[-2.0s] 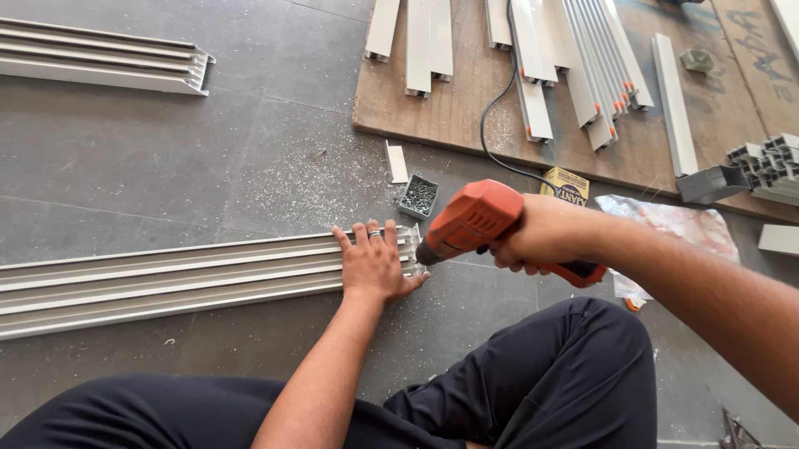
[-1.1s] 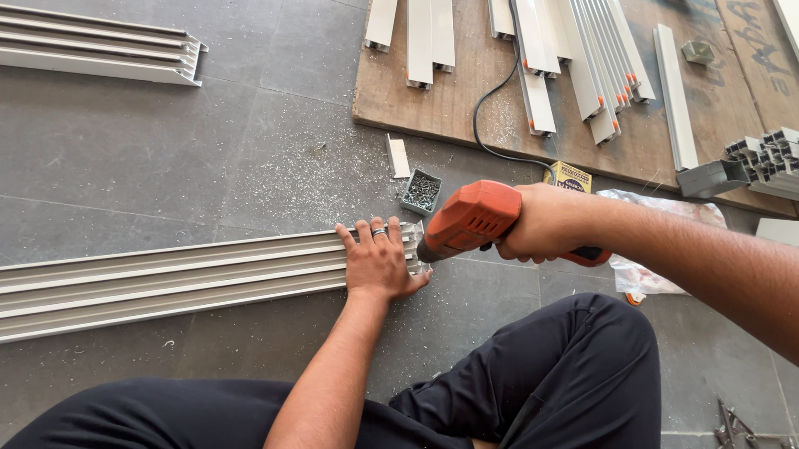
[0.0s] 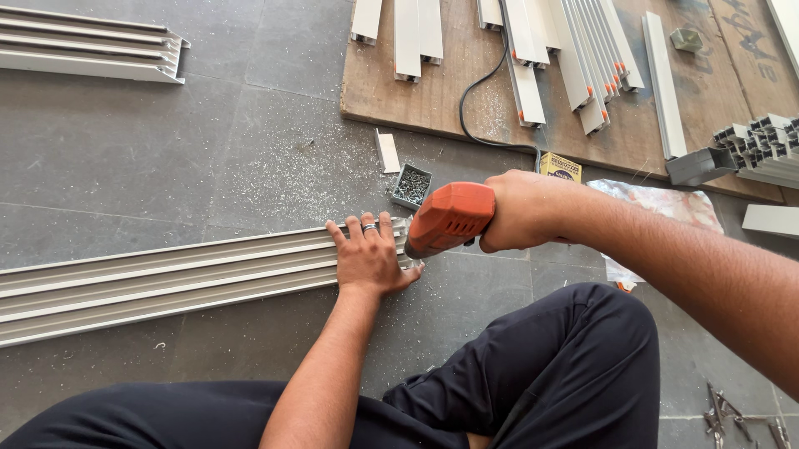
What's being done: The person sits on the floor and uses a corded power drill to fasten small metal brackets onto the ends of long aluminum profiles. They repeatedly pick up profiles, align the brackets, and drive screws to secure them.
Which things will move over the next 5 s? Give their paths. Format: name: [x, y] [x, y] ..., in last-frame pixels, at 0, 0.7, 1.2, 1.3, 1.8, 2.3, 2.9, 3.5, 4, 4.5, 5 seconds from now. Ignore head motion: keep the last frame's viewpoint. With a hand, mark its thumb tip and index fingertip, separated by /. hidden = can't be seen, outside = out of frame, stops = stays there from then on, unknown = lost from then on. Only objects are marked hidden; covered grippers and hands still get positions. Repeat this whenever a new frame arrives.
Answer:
right hand: [490, 246]/[497, 234] [494, 243]/[494, 226] [491, 239]/[497, 229] [491, 240]/[496, 229] [490, 237]/[487, 219] stops

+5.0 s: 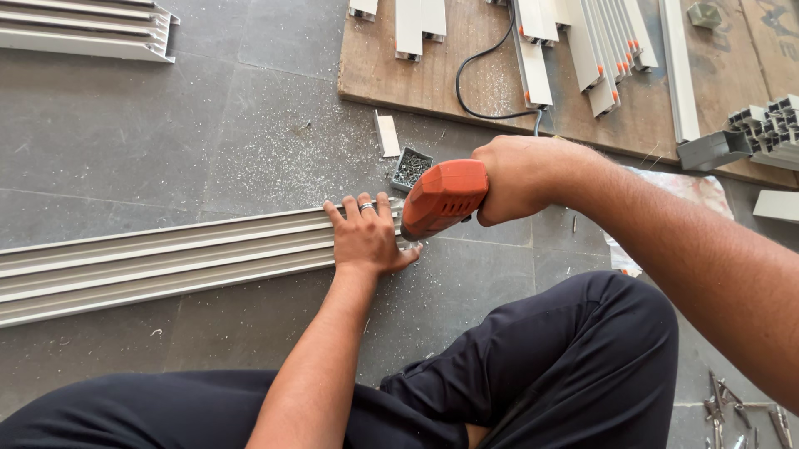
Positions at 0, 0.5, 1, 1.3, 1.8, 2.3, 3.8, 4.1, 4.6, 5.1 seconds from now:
orange corded power drill: [449, 196] [450, 194] [453, 187] [455, 177] [453, 175] [452, 177] [461, 170] [464, 167] [461, 174] [458, 178]
right hand: [494, 219]/[495, 203] [492, 220]/[489, 203] [479, 226]/[486, 206] [474, 221]/[478, 198] [478, 210]/[475, 192] [482, 214]/[479, 196] [486, 210]/[477, 190] [483, 208]/[479, 188] [491, 210]/[485, 204] [495, 210]/[487, 195]

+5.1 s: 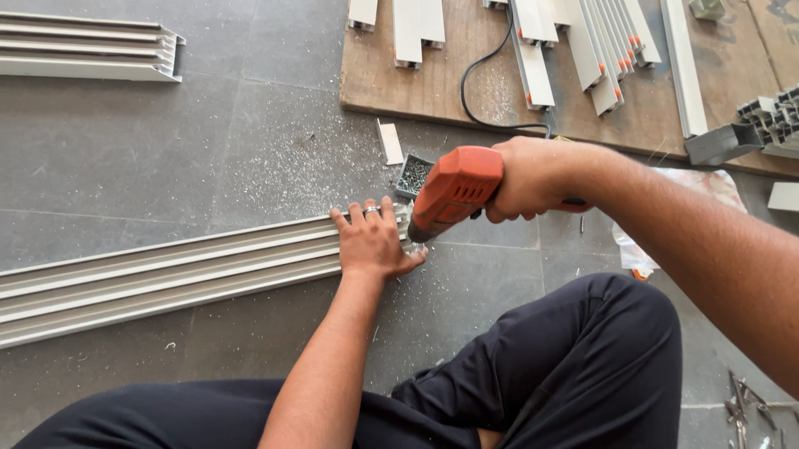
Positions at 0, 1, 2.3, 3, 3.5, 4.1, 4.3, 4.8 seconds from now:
orange corded power drill: [462, 187] [450, 191] [448, 210] [533, 198] [502, 220] [494, 230] [493, 228] [503, 228]
long grooved aluminum profile: [204, 271] [202, 268] [196, 265] [187, 265] [120, 283] [12, 327] outside [92, 304]
left hand: [422, 257]/[379, 199] [420, 257]/[378, 198] [414, 257]/[377, 195] [389, 268]/[376, 191] [270, 265]/[208, 223] [263, 268]/[200, 239] [259, 261]/[194, 238] [243, 254]/[175, 238]
right hand: [500, 218]/[492, 203] [496, 214]/[498, 201] [489, 224]/[493, 212] [522, 209]/[527, 187] [506, 209]/[506, 196] [506, 234]/[509, 195] [508, 236]/[513, 199] [505, 242]/[512, 201]

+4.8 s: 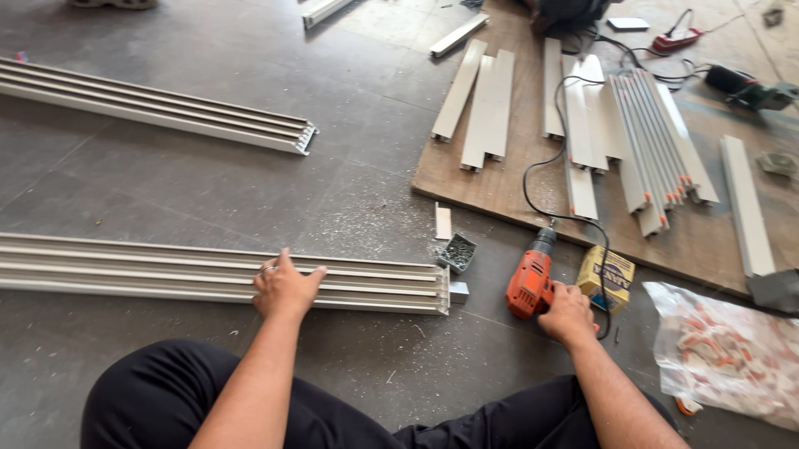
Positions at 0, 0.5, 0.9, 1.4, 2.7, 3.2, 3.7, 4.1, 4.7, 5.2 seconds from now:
orange corded power drill: [534, 284] [548, 268] stops
long grooved aluminum profile: [222, 276] [193, 271] [180, 272] [208, 232] outside outside outside hidden hidden hidden
long grooved aluminum profile: [156, 107] [156, 107] [156, 107] [156, 107] [156, 107] [156, 107] [156, 107] [156, 107] [90, 59] [78, 141]
left hand: [324, 271]/[281, 249] [267, 265]/[219, 292] [269, 282]/[268, 293] [282, 250]/[273, 248] outside outside outside [190, 181]/[197, 185] [209, 150]/[215, 153] [208, 177]/[193, 184]
right hand: [545, 317]/[555, 280] [463, 290]/[476, 270] [458, 291]/[465, 278] [490, 272]/[498, 268] outside unknown

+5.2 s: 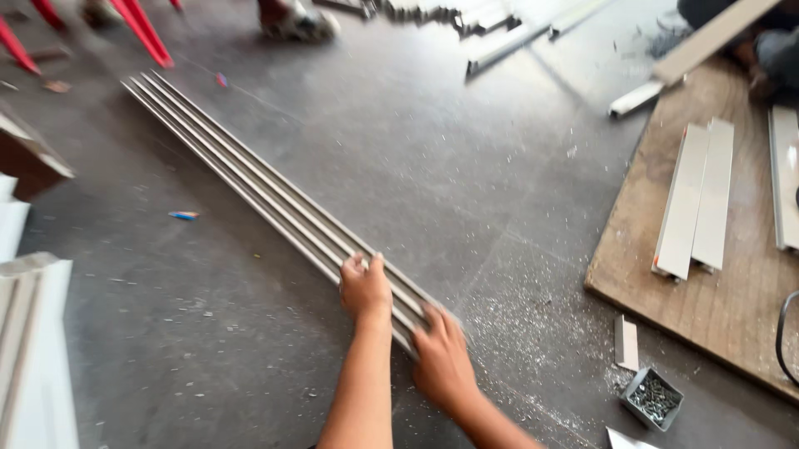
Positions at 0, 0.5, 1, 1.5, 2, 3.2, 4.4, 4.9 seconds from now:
long grooved aluminum profile: [285, 212] [318, 347] [392, 370] [355, 387] [327, 354] [406, 347] [394, 354] [390, 371]
small metal angle bracket: [625, 343] [625, 343] [625, 343] [625, 343] [625, 343] [601, 318] outside outside
left hand: [377, 257]/[358, 257] [357, 336]/[334, 344] [382, 387]/[375, 390] outside outside [510, 421]/[494, 367] outside/[491, 367] outside/[498, 379]
right hand: [428, 360]/[418, 337] outside outside outside outside [615, 355]/[615, 345] outside outside

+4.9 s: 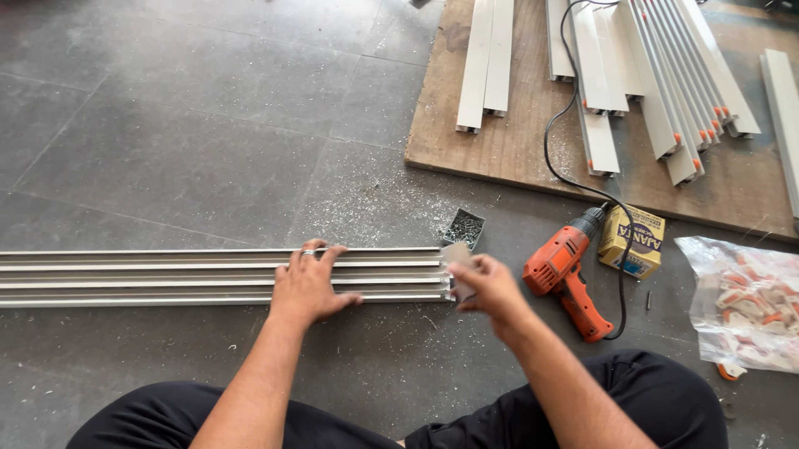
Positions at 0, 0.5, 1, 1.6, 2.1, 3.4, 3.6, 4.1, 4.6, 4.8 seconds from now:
long grooved aluminum profile: [225, 277] [229, 283] [232, 281] [231, 279] [242, 280] [252, 278] stops
small metal angle bracket: [459, 269] [484, 257] [478, 258] [471, 261] [471, 265] [468, 270] [460, 274] [453, 270] [450, 269] [448, 268]
left hand: [360, 299]/[340, 248] [347, 270]/[346, 265] [365, 287]/[359, 277] [379, 293]/[362, 269] [362, 313]/[360, 244] [361, 307]/[359, 243] [361, 306]/[360, 241] [365, 305]/[365, 241] stops
right hand: [453, 270]/[458, 268] [482, 255]/[483, 253] [477, 256]/[478, 254] [475, 257]/[478, 255] [470, 262]/[476, 257] [465, 264]/[461, 261] [458, 260]/[455, 267] [448, 251]/[449, 271] [444, 253]/[450, 274] [451, 256]/[452, 262]

